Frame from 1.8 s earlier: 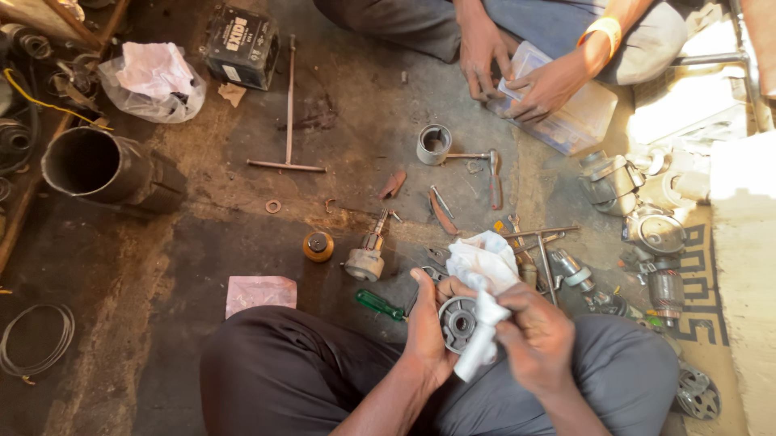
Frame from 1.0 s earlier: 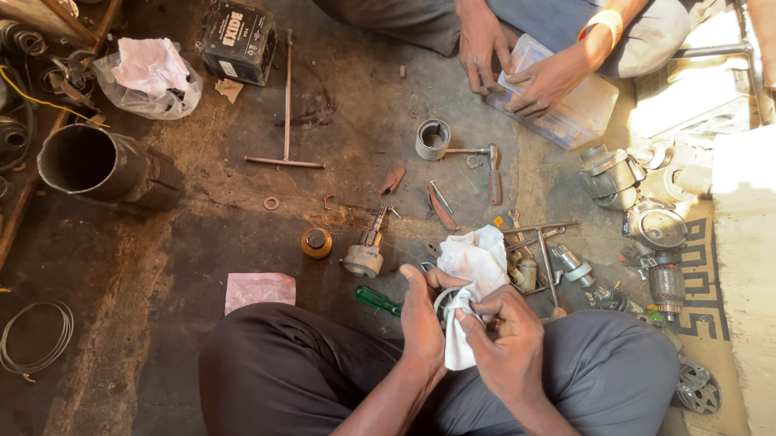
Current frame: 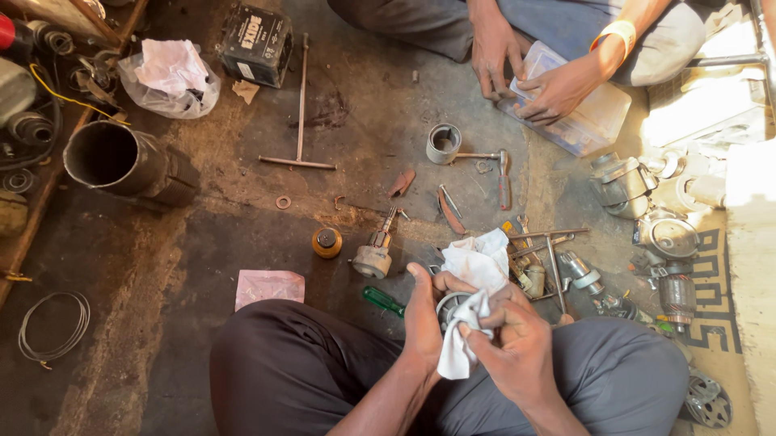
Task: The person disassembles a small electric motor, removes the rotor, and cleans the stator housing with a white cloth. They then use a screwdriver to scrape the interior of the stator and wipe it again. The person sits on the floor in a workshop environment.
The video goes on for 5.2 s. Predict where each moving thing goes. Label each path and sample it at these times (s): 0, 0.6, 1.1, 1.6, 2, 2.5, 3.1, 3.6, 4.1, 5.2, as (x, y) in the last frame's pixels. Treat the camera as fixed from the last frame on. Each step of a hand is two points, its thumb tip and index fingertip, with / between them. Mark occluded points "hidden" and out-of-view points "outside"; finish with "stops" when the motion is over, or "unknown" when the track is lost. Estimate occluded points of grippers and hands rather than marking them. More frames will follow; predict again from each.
left hand: (410, 265)/(467, 295) (403, 264)/(466, 294) (409, 263)/(467, 290) (409, 261)/(466, 296) (401, 260)/(459, 290) (394, 255)/(457, 290) (402, 263)/(461, 300) (390, 256)/(458, 293) (391, 260)/(451, 294) (394, 266)/(457, 297)
right hand: (464, 329)/(479, 332) (470, 328)/(482, 312) (457, 336)/(458, 320) (477, 338)/(469, 328) (473, 343)/(463, 332) (481, 342)/(470, 329) (484, 364)/(475, 350) (512, 322)/(502, 313) (482, 330)/(473, 311) (469, 322)/(475, 304)

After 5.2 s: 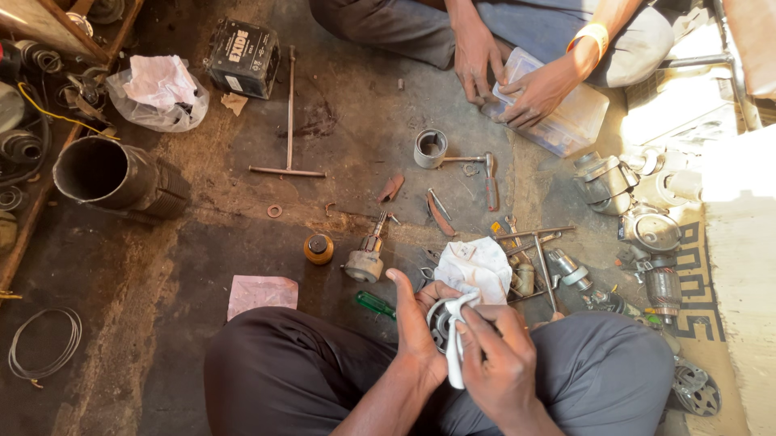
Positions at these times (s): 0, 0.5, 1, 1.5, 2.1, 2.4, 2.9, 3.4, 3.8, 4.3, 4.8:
round metal motor housing: (443, 323) (440, 328) (445, 328) (440, 338) (443, 340) (440, 332) (441, 329) (444, 344) (444, 332) (442, 338) (447, 341)
left hand: (387, 272)/(449, 301) (396, 269)/(449, 304) (396, 267)/(456, 304) (405, 267)/(447, 304) (408, 263)/(484, 292) (399, 260)/(444, 297) (389, 262)/(449, 301) (408, 265)/(453, 307) (401, 262)/(458, 305) (411, 275)/(457, 297) (414, 269)/(454, 304)
right hand: (461, 325)/(466, 307) (457, 332)/(456, 314) (472, 335)/(468, 318) (465, 349)/(445, 324) (486, 339)/(461, 321) (467, 355)/(448, 319) (473, 340)/(461, 320) (485, 342)/(451, 320) (484, 340)/(464, 318) (478, 347)/(456, 316) (484, 346)/(461, 320)

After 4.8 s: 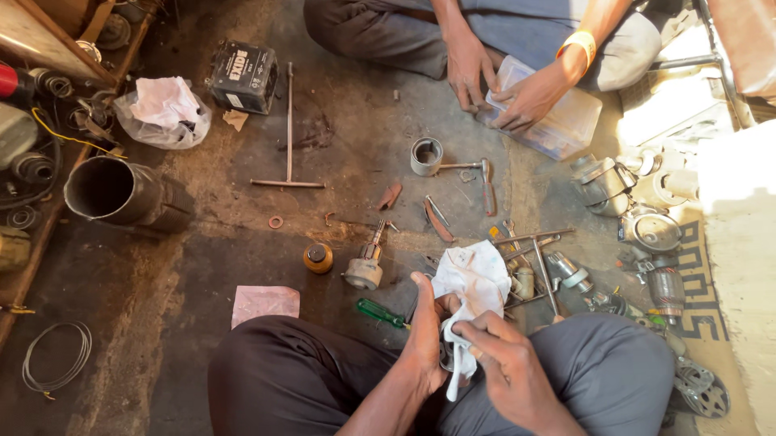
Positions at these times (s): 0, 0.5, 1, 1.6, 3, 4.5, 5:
round metal motor housing: (446, 350) (448, 340) (451, 338) (449, 330) stops
white cloth: (468, 300) (474, 308) (471, 300) (478, 310) (481, 314) (470, 308) (473, 308)
left hand: (412, 279)/(452, 313) (395, 276)/(458, 308) (419, 278)/(447, 308) (394, 279)/(435, 301) (386, 277)/(440, 302) (381, 277)/(433, 309) (387, 279)/(431, 309)
right hand: (483, 354)/(459, 328) (487, 356)/(475, 330) (484, 359)/(463, 318) (503, 350)/(479, 319) (502, 364)/(484, 329) (491, 360)/(471, 331) (476, 379)/(465, 343)

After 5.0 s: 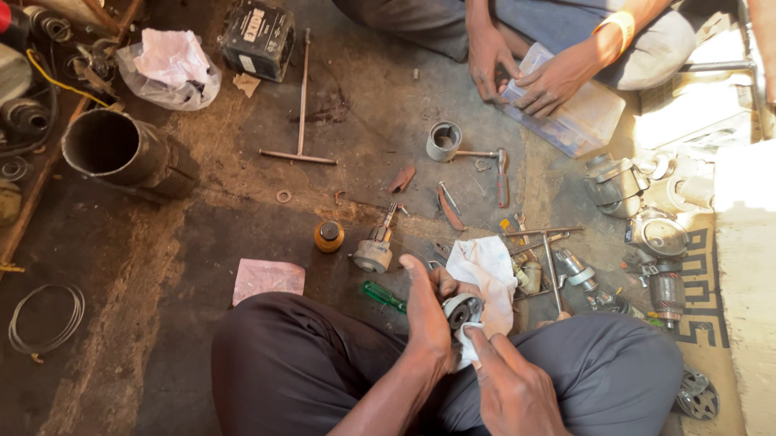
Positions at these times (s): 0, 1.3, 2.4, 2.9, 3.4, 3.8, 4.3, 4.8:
round metal motor housing: (461, 314) (465, 321) (435, 305) (436, 277) (423, 288) (421, 286) (418, 281) (424, 287)
white cloth: (489, 294) (494, 303) (489, 259) (483, 264) stops
screwdriver with pale handle: (531, 275) (531, 275) (531, 275) (531, 275) (528, 277) (566, 239) (525, 305) (513, 308)
left hand: (400, 258)/(443, 292) (411, 262)/(453, 297) (365, 248)/(423, 276) (417, 254)/(416, 280) (355, 240)/(413, 266) (354, 235)/(408, 264) (353, 237)/(405, 263) (363, 233)/(410, 267)
right hand: (483, 365)/(475, 328) (489, 368)/(463, 334) (512, 223)/(507, 195) (533, 241)/(539, 229) (525, 276)/(524, 258) (551, 242)/(566, 235) (498, 304)/(498, 292) (492, 313)/(489, 298)

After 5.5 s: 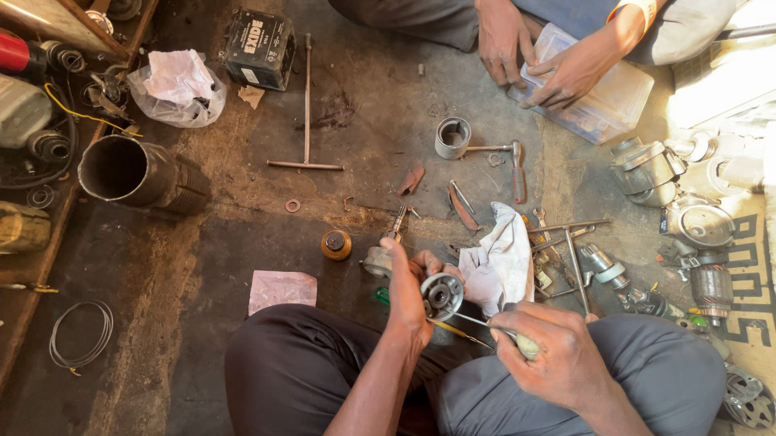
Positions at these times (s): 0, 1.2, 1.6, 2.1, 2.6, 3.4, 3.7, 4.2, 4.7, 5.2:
round metal motor housing: (441, 296) (442, 295) (444, 301) (444, 298) (446, 300) (451, 308) (455, 314) stops
screwdriver with pale handle: (509, 335) (493, 346) (502, 342) (499, 345) (499, 348) (505, 342) (519, 330) (511, 339) (521, 332) (518, 336)
left hand: (381, 241)/(430, 274) (378, 244)/(431, 275) (380, 247)/(434, 278) (378, 245)/(434, 276) (389, 244)/(438, 278) (388, 247)/(444, 283) (400, 247)/(450, 288) (398, 246)/(451, 289) (417, 246)/(456, 295) (418, 248)/(452, 293)

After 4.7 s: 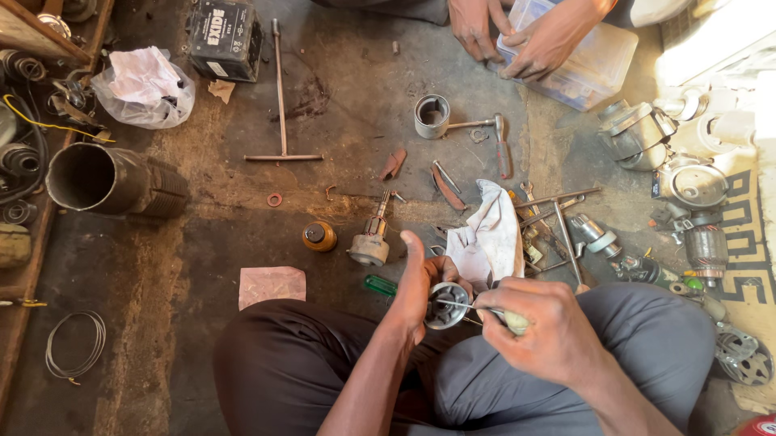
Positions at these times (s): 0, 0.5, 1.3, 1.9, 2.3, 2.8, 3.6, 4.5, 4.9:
round metal motor housing: (446, 305) (445, 301) (446, 297) (442, 300) (439, 299) (440, 300) (434, 295) (437, 301) (428, 288)
screwdriver with pale handle: (497, 314) (492, 318) (479, 326) (484, 320) (500, 311) (493, 317) (501, 309) (497, 317) (495, 321)
left hand: (400, 233)/(444, 279) (402, 235)/(441, 277) (397, 234)/(437, 273) (397, 235)/(433, 276) (389, 235)/(432, 276) (390, 235)/(431, 276) (377, 232)/(426, 270) (393, 232)/(431, 275) (369, 232)/(419, 265)

